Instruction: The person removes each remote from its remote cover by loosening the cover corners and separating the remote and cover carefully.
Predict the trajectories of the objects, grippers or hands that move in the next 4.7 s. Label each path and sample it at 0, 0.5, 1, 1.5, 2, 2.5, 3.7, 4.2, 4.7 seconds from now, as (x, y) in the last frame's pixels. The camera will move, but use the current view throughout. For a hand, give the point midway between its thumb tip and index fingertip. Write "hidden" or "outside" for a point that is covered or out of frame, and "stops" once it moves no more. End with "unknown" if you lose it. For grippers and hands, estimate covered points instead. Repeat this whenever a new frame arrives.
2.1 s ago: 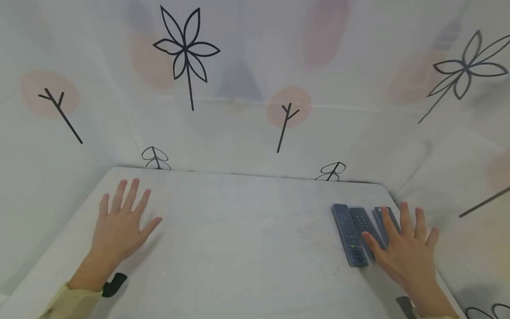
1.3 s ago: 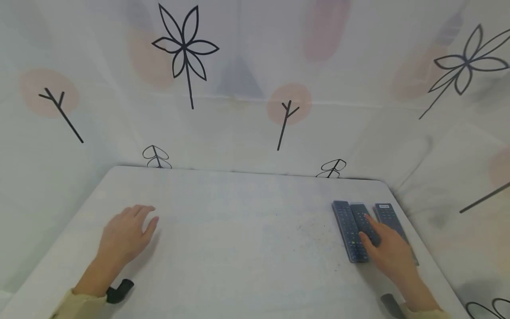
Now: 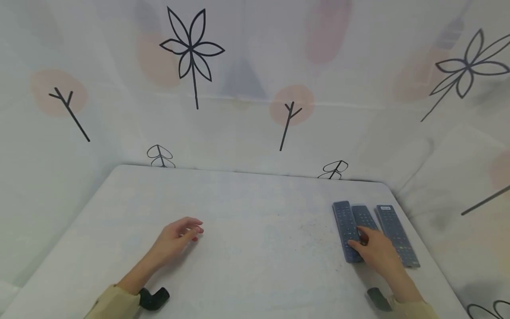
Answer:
black remote control: (347, 231) (342, 233) (319, 236) (298, 246) (281, 255) (270, 257) (264, 258) (266, 258) (263, 254)
translucent blue remote cover: (347, 231) (342, 233) (319, 236) (298, 246) (281, 255) (270, 257) (265, 259) stops
left hand: (206, 228) (217, 226) (226, 225) (235, 224) (247, 226) (254, 230) (257, 222) stops
right hand: (365, 237) (359, 237) (335, 241) (313, 250) (297, 259) (287, 261) (277, 267) stops

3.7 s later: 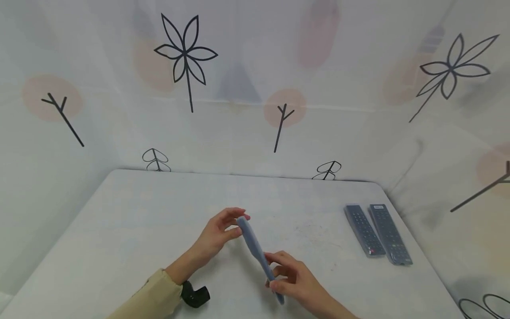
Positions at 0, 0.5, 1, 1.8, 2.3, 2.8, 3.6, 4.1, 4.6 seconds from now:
black remote control: (259, 257) (261, 257) (258, 253) (255, 240) (258, 234) stops
translucent blue remote cover: (260, 258) (262, 259) (259, 256) (256, 244) (258, 240) stops
left hand: (252, 222) (253, 224) (254, 221) (259, 224) (264, 222) (268, 221) stops
right hand: (273, 266) (272, 268) (271, 267) (281, 233) (273, 223) (274, 222) stops

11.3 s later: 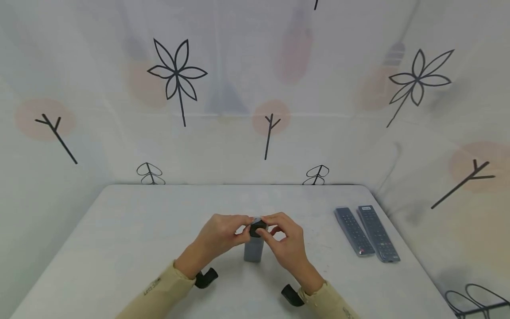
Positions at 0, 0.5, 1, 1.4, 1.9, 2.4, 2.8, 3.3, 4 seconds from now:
left hand: (257, 226) (255, 224) (255, 222) (255, 222) (254, 216) (255, 214) (253, 214) (252, 217) (254, 219)

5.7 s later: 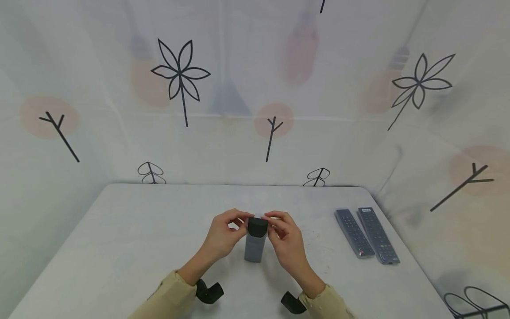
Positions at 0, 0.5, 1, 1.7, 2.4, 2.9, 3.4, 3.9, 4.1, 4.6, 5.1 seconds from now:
left hand: (257, 223) (255, 225) (255, 231) (256, 232) (253, 234) (253, 237) (253, 241) (253, 245) (253, 245) (252, 248) (251, 251)
right hand: (272, 224) (271, 229) (271, 230) (273, 231) (272, 230) (272, 235) (272, 240) (272, 243) stops

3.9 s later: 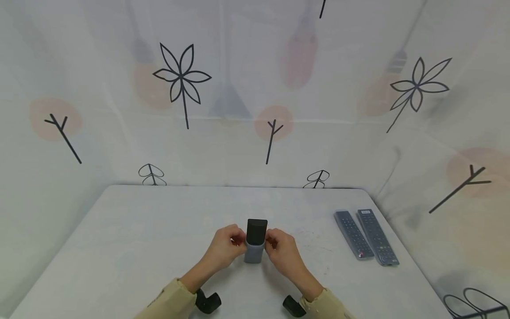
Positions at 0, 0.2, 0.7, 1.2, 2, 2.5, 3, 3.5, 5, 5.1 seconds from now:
right hand: (271, 244) (271, 244) (269, 244) (270, 246) (270, 249) (268, 249) (268, 251) (268, 251) (276, 224) (276, 223)

